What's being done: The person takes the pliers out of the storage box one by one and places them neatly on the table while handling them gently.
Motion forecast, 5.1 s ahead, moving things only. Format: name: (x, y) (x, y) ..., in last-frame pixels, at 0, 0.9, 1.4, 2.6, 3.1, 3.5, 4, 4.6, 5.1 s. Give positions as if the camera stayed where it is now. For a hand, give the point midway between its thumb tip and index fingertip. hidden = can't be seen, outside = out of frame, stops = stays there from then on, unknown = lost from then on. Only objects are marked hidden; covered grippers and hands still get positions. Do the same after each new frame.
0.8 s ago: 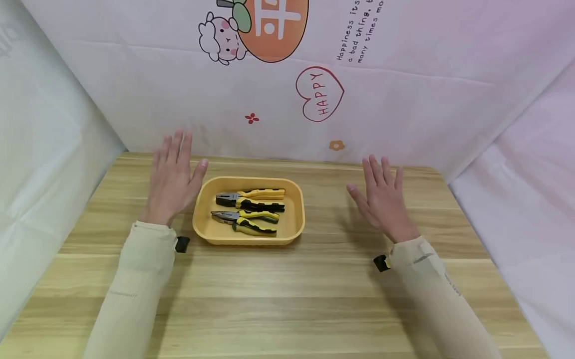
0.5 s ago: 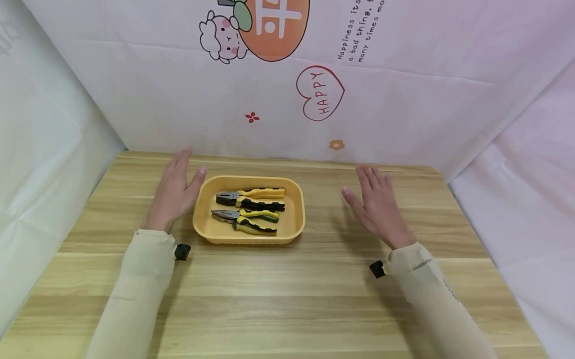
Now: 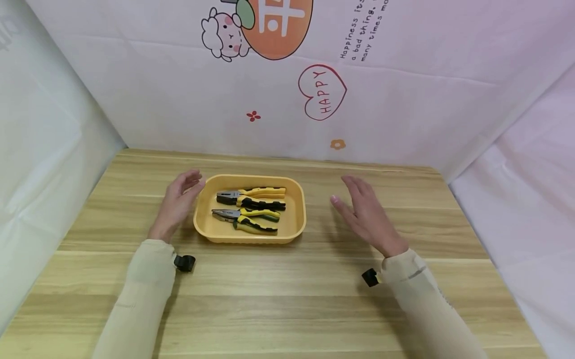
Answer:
yellow and black needle-nose pliers: (247, 216) (247, 216) (247, 216) (246, 215) (246, 215) (245, 215) (248, 212) (253, 197) (288, 182)
left hand: (206, 174) (211, 186) stops
right hand: (343, 188) (315, 192) (287, 197) (258, 219) (258, 222) (258, 220) (260, 218) (266, 204) (296, 192)

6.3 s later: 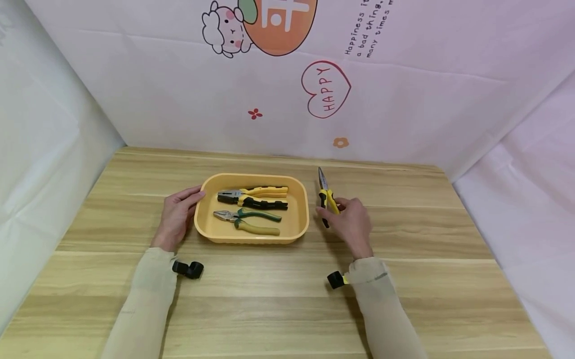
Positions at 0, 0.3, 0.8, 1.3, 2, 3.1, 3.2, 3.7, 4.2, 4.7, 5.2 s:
right hand: (331, 205) (333, 209) (334, 211) (332, 213) (334, 210) (334, 202) (332, 202) (323, 203) (310, 204) (283, 209) (266, 214)

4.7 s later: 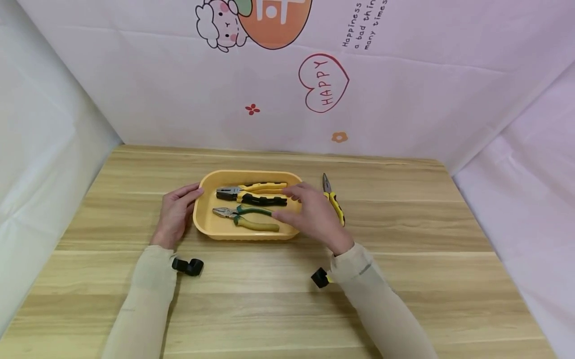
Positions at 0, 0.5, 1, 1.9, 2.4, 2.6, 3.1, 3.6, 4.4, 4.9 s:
green and yellow pliers: (243, 214) (243, 214) (243, 214) (243, 214) (243, 217) (243, 217) (243, 217) (243, 217) (242, 214) (248, 202)
right hand: (282, 205) (265, 211) (260, 214) (257, 218) (257, 220) (257, 221) (256, 220) (255, 224) (251, 218) (258, 207)

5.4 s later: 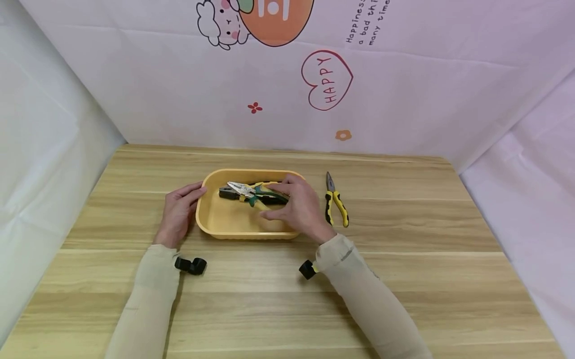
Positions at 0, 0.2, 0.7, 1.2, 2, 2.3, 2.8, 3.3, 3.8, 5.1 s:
green and yellow pliers: (257, 195) (265, 194) (294, 188) (320, 187) (350, 186) (355, 189) (357, 195) stops
right hand: (269, 202) (276, 200) (303, 195) (328, 194) (358, 192) (360, 196) (362, 201) stops

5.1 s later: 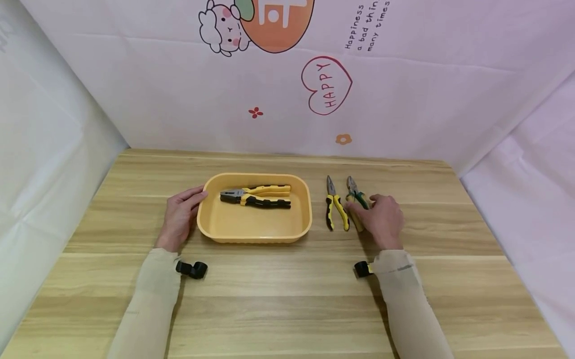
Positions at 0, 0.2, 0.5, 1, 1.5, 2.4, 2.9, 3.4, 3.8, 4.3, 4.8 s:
right hand: (365, 201) (366, 198) (361, 193) (342, 191) (313, 195) (271, 194) (265, 194) stops

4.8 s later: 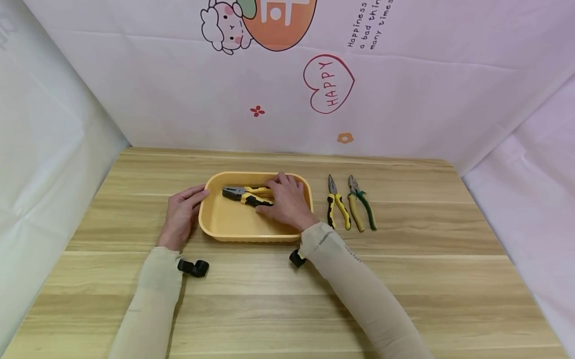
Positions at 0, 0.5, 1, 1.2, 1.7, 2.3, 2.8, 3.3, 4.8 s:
yellow and black combination pliers: (255, 192) (255, 193) (255, 193) (256, 193) (255, 192) (261, 183) (282, 181) (310, 181) (382, 193)
right hand: (265, 196) (265, 196) (265, 197) (265, 197) (265, 196) (272, 189) (294, 188) (321, 189) (388, 199)

